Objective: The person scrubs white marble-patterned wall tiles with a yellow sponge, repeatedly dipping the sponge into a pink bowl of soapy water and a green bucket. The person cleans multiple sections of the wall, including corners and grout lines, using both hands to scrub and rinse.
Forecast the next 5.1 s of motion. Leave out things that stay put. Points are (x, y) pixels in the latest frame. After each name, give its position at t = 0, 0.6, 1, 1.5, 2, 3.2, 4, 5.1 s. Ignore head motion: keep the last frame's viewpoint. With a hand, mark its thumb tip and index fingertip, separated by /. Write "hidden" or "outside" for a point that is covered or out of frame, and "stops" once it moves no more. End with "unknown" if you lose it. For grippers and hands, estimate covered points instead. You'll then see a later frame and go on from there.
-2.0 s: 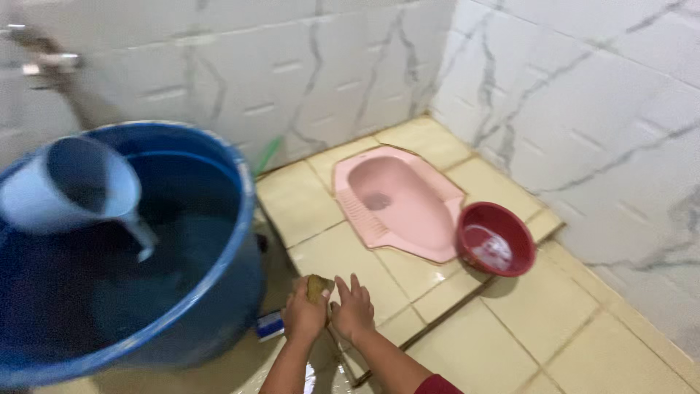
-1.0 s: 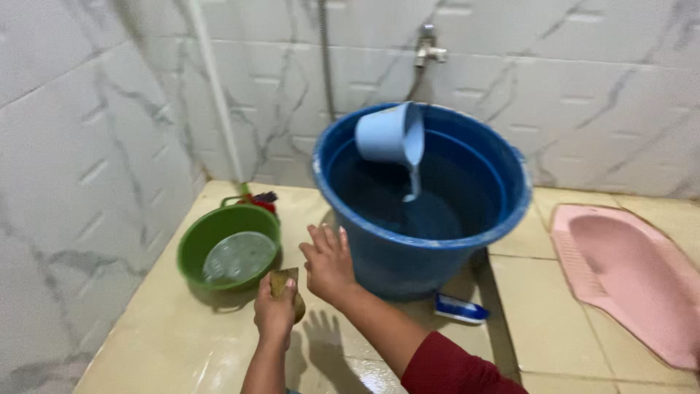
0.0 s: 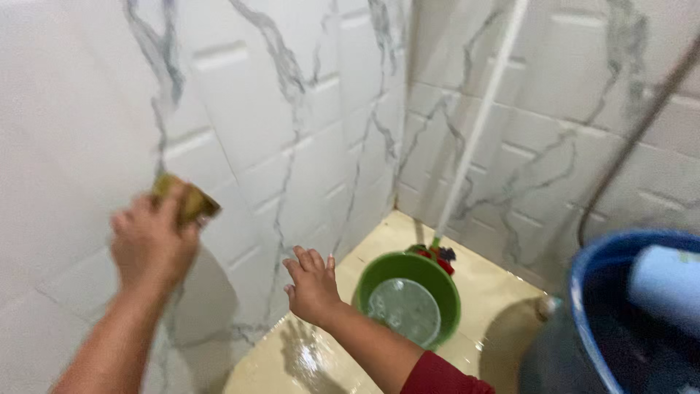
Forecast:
yellow scrubbing sponge: (185, 201) (237, 191) (184, 127) (223, 157) (200, 66) outside outside outside
left hand: (194, 228)/(180, 191) (233, 214)/(244, 182) (172, 147)/(182, 127) (225, 173)/(234, 155) (197, 79)/(217, 63) outside outside outside
right hand: (289, 289)/(287, 262) (278, 211)/(281, 190) (261, 205)/(273, 181) (271, 181)/(275, 153) (273, 132)/(274, 101) outside outside outside

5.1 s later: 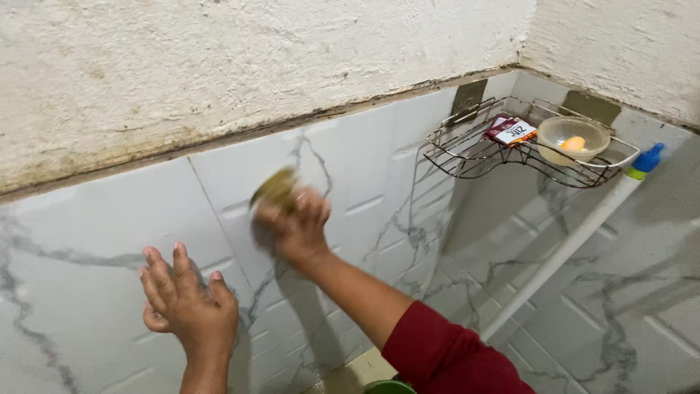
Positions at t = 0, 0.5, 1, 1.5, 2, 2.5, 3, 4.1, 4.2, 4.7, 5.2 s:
yellow scrubbing sponge: (278, 195) (262, 163) (207, 260) (121, 244) (68, 189) (131, 298) (21, 263) (112, 312) (106, 296) (97, 282) (49, 269)
left hand: (216, 278)/(180, 250) (209, 292)/(176, 261) (117, 281)/(63, 238) (10, 305)/outside (1, 290)/outside outside outside outside outside outside outside
right hand: (273, 234)/(261, 210) (265, 196)/(249, 162) (203, 284)/(183, 282) (129, 272)/(86, 265) (85, 238)/(29, 211) (134, 323)/(116, 326) (31, 291)/outside (118, 335)/(89, 350) (126, 304)/(92, 318) (106, 307)/(59, 304) (67, 288)/(15, 286)

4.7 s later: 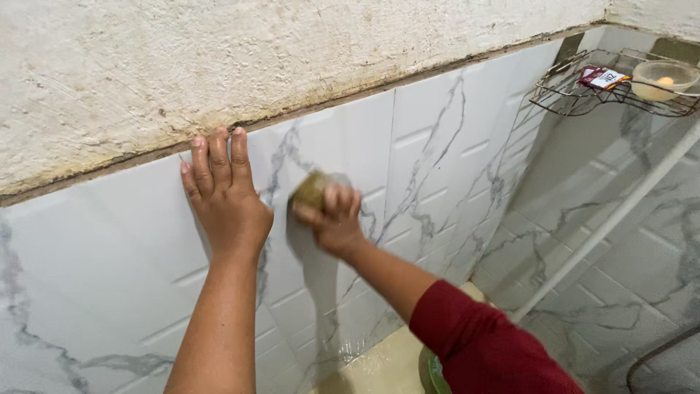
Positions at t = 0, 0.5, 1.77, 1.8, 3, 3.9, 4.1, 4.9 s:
yellow scrubbing sponge: (313, 195) (303, 176) (200, 228) (184, 227) (162, 182) (244, 171) (256, 200) (258, 187)
left hand: (248, 188)/(238, 132) (254, 188)/(238, 134) (199, 219)/(141, 213) (185, 218)/(123, 214) (193, 178)/(141, 181) (261, 195)/(249, 164) (257, 217)/(269, 196) (262, 207)/(269, 181)
right hand: (314, 217)/(295, 209) (307, 193)/(289, 184) (260, 187)/(253, 152) (265, 176)/(262, 131) (278, 190)/(293, 114) (291, 186)/(292, 114) (292, 181)/(294, 112) (289, 179)/(293, 113)

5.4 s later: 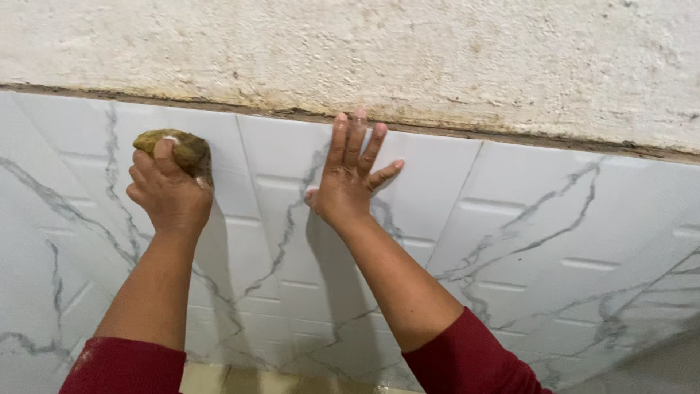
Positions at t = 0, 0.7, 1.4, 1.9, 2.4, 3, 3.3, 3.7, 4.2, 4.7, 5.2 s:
yellow scrubbing sponge: (175, 152) (186, 166) (28, 89) (131, 168) (98, 129) (9, 154) (112, 114) (58, 149) (120, 153) (75, 165) (20, 156)
left hand: (200, 171)/(167, 141) (201, 191)/(183, 158) (76, 113)/(11, 81) (150, 188)/(136, 167) (135, 144)/(93, 119) (1, 141)/outside (145, 124)/(103, 99) (89, 160)/(47, 132) (144, 159)/(122, 146) (82, 179)/(81, 171) (18, 143)/outside
right hand: (305, 193)/(346, 120) (250, 184)/(246, 117) (195, 161)/(192, 107) (200, 145)/(188, 106) (197, 144)/(189, 107) (197, 143)/(192, 111) (193, 141)/(190, 110) (191, 140)/(190, 109) (188, 137)/(191, 109) (193, 139)/(194, 111) (142, 155)/(160, 122)

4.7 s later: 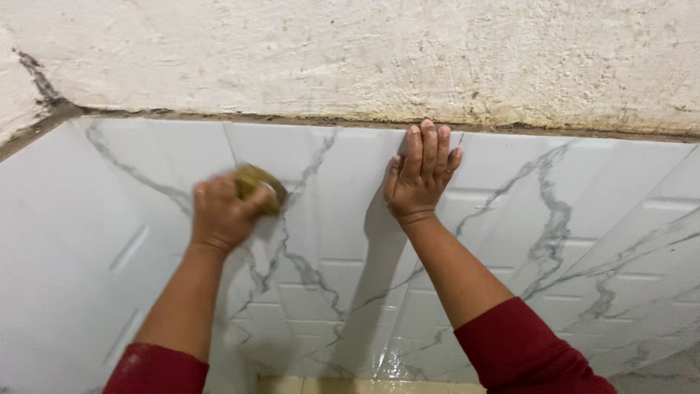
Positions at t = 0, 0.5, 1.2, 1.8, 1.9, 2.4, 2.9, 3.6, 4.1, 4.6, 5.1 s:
yellow scrubbing sponge: (258, 189) (232, 185) (194, 237) (190, 212) (207, 244) (108, 134) (210, 263) (192, 247) (117, 171) (212, 251) (216, 180)
left hand: (261, 203)/(268, 195) (235, 172)/(207, 160) (164, 259)/(141, 237) (121, 302)/(85, 283) (140, 300)/(107, 281) (142, 309)/(103, 283) (176, 313)/(144, 290) (170, 312)/(135, 291) (152, 329)/(113, 308) (181, 311)/(147, 291) (215, 300)/(190, 273)
right hand: (401, 156)/(416, 128) (356, 176)/(385, 142) (188, 216)/(200, 186) (209, 235)/(185, 227) (219, 261)/(197, 255) (127, 164)/(101, 151) (218, 273)/(199, 267) (206, 262)/(184, 255) (141, 196)/(113, 189) (223, 268)/(205, 265) (234, 200)/(212, 199)

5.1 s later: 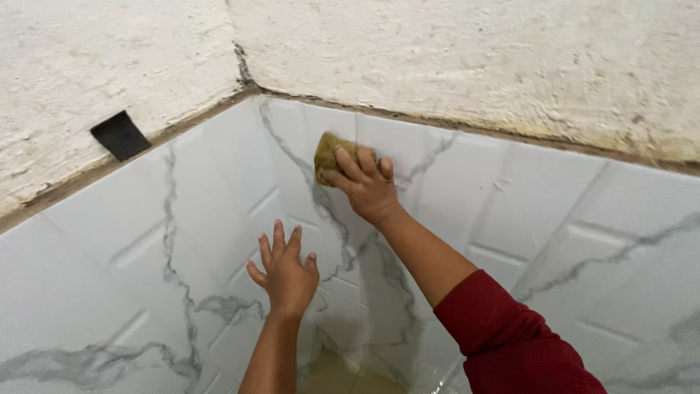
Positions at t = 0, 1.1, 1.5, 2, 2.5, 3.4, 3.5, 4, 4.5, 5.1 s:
yellow scrubbing sponge: (337, 160) (445, 264) (529, 246) (533, 296) (526, 361) (517, 393) (515, 383) (497, 373) (511, 378) (604, 307)
left hand: (311, 258)/(299, 231) (389, 305)/(381, 273) (427, 342)/(417, 304) (465, 377)/(455, 336) (529, 360)/(483, 330) (525, 392)/(518, 370) (521, 393)/(516, 373) (502, 387)/(504, 374) (508, 388)/(521, 385) (597, 316)/(615, 321)
right hand: (346, 180)/(330, 175) (464, 285)/(442, 284) (549, 265)/(528, 265) (548, 319)/(527, 308) (534, 366)/(529, 344) outside/(556, 376) outside/(553, 378) outside/(541, 372) (531, 387)/(547, 373) (585, 344)/(615, 338)

